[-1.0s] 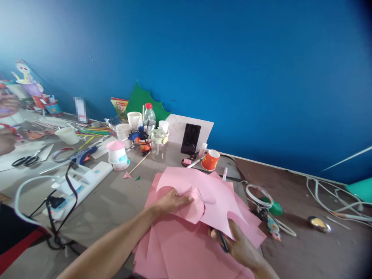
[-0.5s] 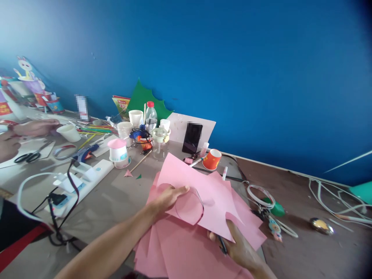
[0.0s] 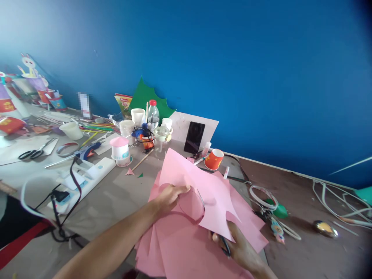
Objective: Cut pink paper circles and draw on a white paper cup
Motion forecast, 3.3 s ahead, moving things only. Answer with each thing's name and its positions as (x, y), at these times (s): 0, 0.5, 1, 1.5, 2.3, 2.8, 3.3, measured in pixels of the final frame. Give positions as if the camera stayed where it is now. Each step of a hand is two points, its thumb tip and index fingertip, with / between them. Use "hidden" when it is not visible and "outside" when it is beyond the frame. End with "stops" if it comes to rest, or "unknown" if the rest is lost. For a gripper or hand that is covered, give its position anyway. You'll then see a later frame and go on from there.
black-handled scissors: (222, 242) (220, 238) (220, 238) (218, 236) stops
left hand: (187, 189)/(180, 201) (186, 190)/(184, 202) (186, 191)/(188, 198) (186, 178)/(175, 194) (188, 182)/(180, 197) (188, 181)/(184, 197) (188, 181)/(186, 198)

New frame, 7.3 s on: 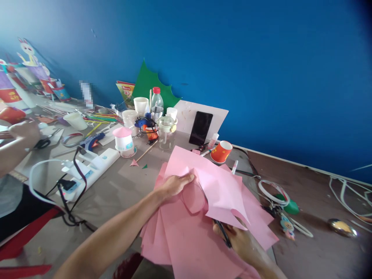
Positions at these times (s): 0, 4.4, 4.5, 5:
pink paper sheet with curved cutouts: (208, 184) (205, 178) (204, 177) (202, 176)
black-handled scissors: (220, 228) (216, 222) stops
left hand: (193, 175)/(190, 179) (195, 175)/(196, 176) (196, 176)/(198, 178) (196, 176)/(196, 182)
right hand: (226, 228)/(210, 226) (211, 227)/(207, 224) stops

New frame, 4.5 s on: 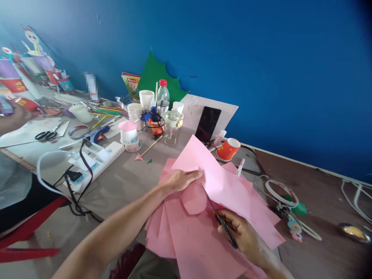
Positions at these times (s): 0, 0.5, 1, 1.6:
pink paper sheet with curved cutouts: (210, 174) (207, 173) (205, 170) (202, 167)

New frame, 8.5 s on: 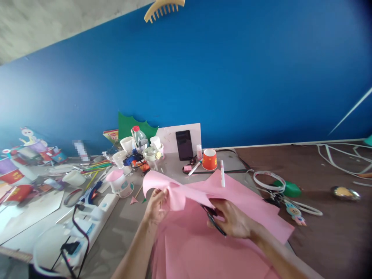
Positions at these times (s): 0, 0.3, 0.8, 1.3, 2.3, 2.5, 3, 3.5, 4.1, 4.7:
pink paper sheet with curved cutouts: (177, 191) (147, 180) (182, 181) (184, 190) hidden hidden (185, 197) (184, 192) (181, 186) (181, 185)
black-handled scissors: (210, 217) (211, 204) (219, 189) (219, 193) (213, 195) (215, 194) (216, 192) (206, 211) (204, 211) (201, 213)
left hand: (168, 189)/(163, 191) (146, 179)/(144, 178) (195, 196)/(196, 199) (204, 206)/(212, 220) unknown
right hand: (212, 220)/(208, 219) (208, 207)/(202, 200) (213, 193)/(210, 188) (210, 197)/(213, 185) (206, 203)/(208, 190) (208, 202)/(209, 189) (210, 198)/(210, 187) (201, 216)/(199, 205) (197, 213)/(196, 211) (194, 217)/(194, 211)

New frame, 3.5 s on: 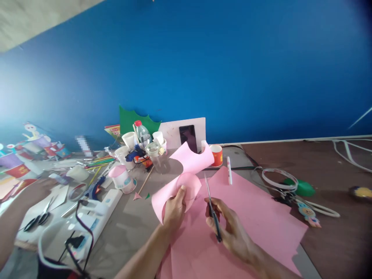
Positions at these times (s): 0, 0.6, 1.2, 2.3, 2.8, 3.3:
pink paper sheet with curved cutouts: (188, 189) (186, 182) stops
right hand: (207, 215)/(204, 203) (203, 212)/(202, 209) (200, 216)/(199, 209) (197, 217)/(201, 214) (198, 217)/(201, 214) (200, 213)/(202, 205)

